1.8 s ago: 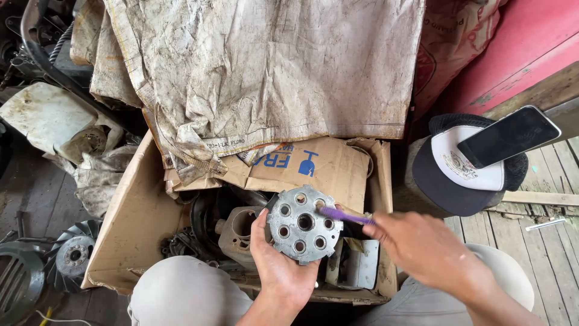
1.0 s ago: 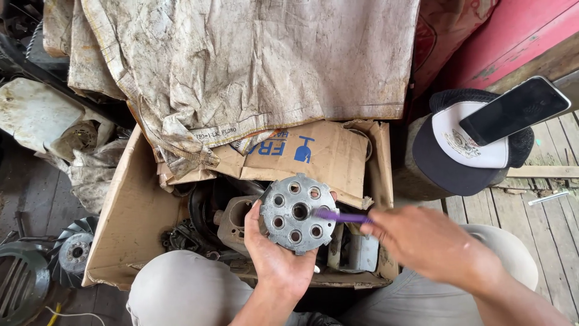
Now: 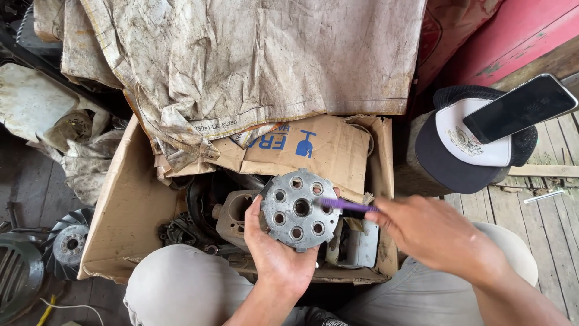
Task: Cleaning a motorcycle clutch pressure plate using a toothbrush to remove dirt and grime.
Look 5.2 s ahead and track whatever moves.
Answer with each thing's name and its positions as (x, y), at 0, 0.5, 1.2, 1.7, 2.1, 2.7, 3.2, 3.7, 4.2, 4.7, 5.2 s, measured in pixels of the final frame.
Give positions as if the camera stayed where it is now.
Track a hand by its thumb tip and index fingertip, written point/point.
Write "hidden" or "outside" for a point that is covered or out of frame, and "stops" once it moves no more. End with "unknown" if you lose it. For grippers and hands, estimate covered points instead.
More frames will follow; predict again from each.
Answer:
round metal clutch pressure plate: (301, 209) (299, 210) (299, 207) (302, 209) (299, 208) (293, 204) (287, 203) stops
purple toothbrush: (365, 208) (350, 242) (351, 244) (362, 202) (351, 239) (366, 228) (366, 220) (367, 212) (366, 221) (369, 213) (368, 222)
left hand: (257, 201)/(282, 186) (256, 203)/(281, 184) (254, 198)/(283, 179) (257, 199)/(285, 184) (253, 200)/(281, 182) (248, 197)/(276, 177) (241, 197)/(270, 174) stops
right hand: (373, 213)/(391, 225) (354, 252)/(373, 256) (357, 252)/(376, 259) (368, 206)/(387, 221) (358, 250)/(376, 256) (375, 237)/(392, 247) (378, 230)/(395, 239) (377, 220)/(391, 227) (377, 233)/(398, 242) (378, 221)/(389, 228) (377, 231)/(398, 242)

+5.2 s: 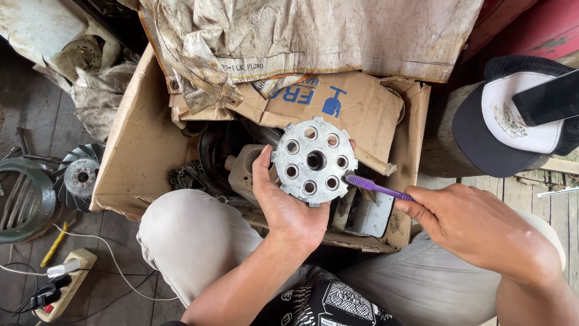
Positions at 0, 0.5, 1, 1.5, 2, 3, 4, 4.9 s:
purple toothbrush: (395, 194) (394, 191) (396, 181) (395, 181) (397, 179) (391, 201) (395, 192) (392, 198)
right hand: (405, 205)/(424, 219) (405, 203)/(418, 212) (407, 190)/(414, 204) (405, 186)/(420, 211) (408, 185)/(422, 208) (398, 210)/(411, 220) (402, 201)/(428, 221) (400, 206)/(417, 221)

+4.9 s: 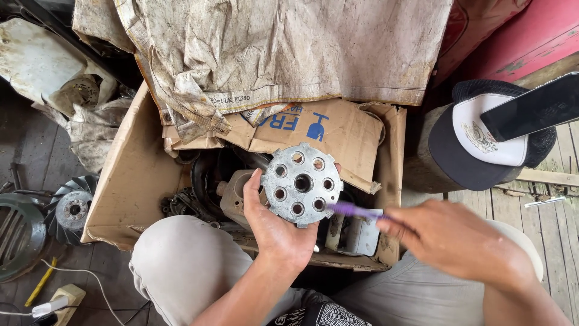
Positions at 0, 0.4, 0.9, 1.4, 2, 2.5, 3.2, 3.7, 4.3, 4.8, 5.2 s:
round metal clutch pressure plate: (302, 185) (303, 184) (304, 187) (305, 186) (304, 187) (300, 185) (306, 185) (309, 186) (324, 188) (352, 184) (396, 210)
purple toothbrush: (376, 216) (383, 197) (379, 210) (369, 232) (368, 237) (379, 232) (362, 223) (375, 192) (350, 228) (402, 238) (513, 185)
left hand: (256, 174)/(286, 157) (258, 173)/(288, 157) (257, 175)/(289, 156) (261, 175)/(293, 156) (258, 177)/(289, 159) (255, 176)/(284, 160) (259, 175)/(285, 161) (263, 176)/(287, 163) (281, 172)/(314, 158) (297, 172)/(342, 175) (294, 171)/(337, 166)
right hand: (384, 224)/(402, 238) (388, 203)/(407, 219) (384, 218)/(406, 235) (381, 243)/(398, 250) (376, 246)/(393, 253) (390, 240)/(401, 245) (372, 228)/(391, 240) (386, 195)/(399, 215) (347, 241)/(352, 212) (387, 199)/(387, 183) (449, 193)/(437, 193)

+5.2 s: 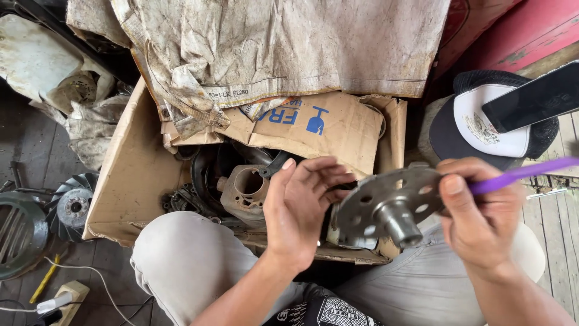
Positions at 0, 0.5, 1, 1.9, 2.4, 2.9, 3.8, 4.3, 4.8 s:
round metal clutch pressure plate: (394, 204) (333, 196) (297, 188) (278, 182) (284, 189) (288, 193) (302, 197) (308, 200) (308, 205)
purple toothbrush: (511, 176) (402, 169) (366, 183) (338, 235) (359, 200) (362, 200) (363, 209) (355, 204) (351, 213)
left hand: (289, 167)/(333, 161) (264, 175)/(336, 158) (226, 171)/(297, 133) (221, 169)/(279, 131) (235, 171)/(278, 136) (239, 175)/(281, 142) (253, 176)/(300, 144) (264, 177)/(305, 147) (260, 181)/(304, 148)
right hand: (446, 185)/(434, 186) (387, 189)/(368, 176) (376, 203)/(372, 207) (347, 246)/(357, 246) (369, 205)/(376, 218) (373, 206)/(399, 226) (373, 214)/(402, 225) (368, 208)/(381, 214) (363, 220)/(376, 225)

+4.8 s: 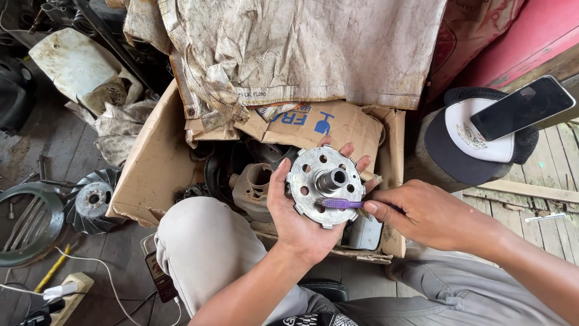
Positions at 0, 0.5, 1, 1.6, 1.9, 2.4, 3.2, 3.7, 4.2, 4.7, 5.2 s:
round metal clutch pressure plate: (326, 186) (320, 190) (315, 193) (315, 194) (313, 197) (307, 197) (304, 195) (305, 193) stops
purple toothbrush: (362, 205) (360, 208) (352, 200) (360, 202) (362, 202) (370, 199) (370, 194) (360, 201) (357, 213) (357, 199) (364, 178)
left hand: (287, 160)/(326, 137) (283, 167)/(321, 143) (276, 170)/(313, 145) (275, 171)/(314, 146) (274, 173)/(313, 149) (266, 177)/(303, 150) (264, 176)/(300, 149) (266, 173)/(306, 148) stops
right hand: (373, 209)/(384, 218) (370, 209)/(397, 222) (364, 199)/(387, 208) (371, 202)/(377, 207) (376, 201)/(390, 209) (383, 202)/(417, 219) (382, 195)/(408, 206) (372, 202)/(403, 210) (370, 213)/(408, 222) (373, 200)/(404, 213) (374, 178)/(406, 194)

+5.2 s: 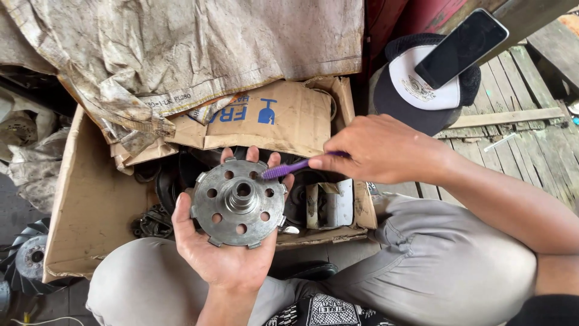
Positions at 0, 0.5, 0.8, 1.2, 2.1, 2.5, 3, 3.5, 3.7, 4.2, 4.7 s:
purple toothbrush: (304, 164) (304, 174) (304, 165) (303, 195) (304, 176) (307, 177) (309, 166) (313, 198) (310, 182) (310, 160) (310, 167)
right hand: (313, 163)/(352, 169) (316, 172)/(352, 181) (314, 165)/(348, 172) (315, 194)/(353, 196) (316, 174)/(362, 178) (319, 178)/(357, 182) (317, 166)/(351, 181) (323, 196)/(359, 207) (322, 184)/(357, 186) (319, 161)/(353, 170) (318, 167)/(353, 179)

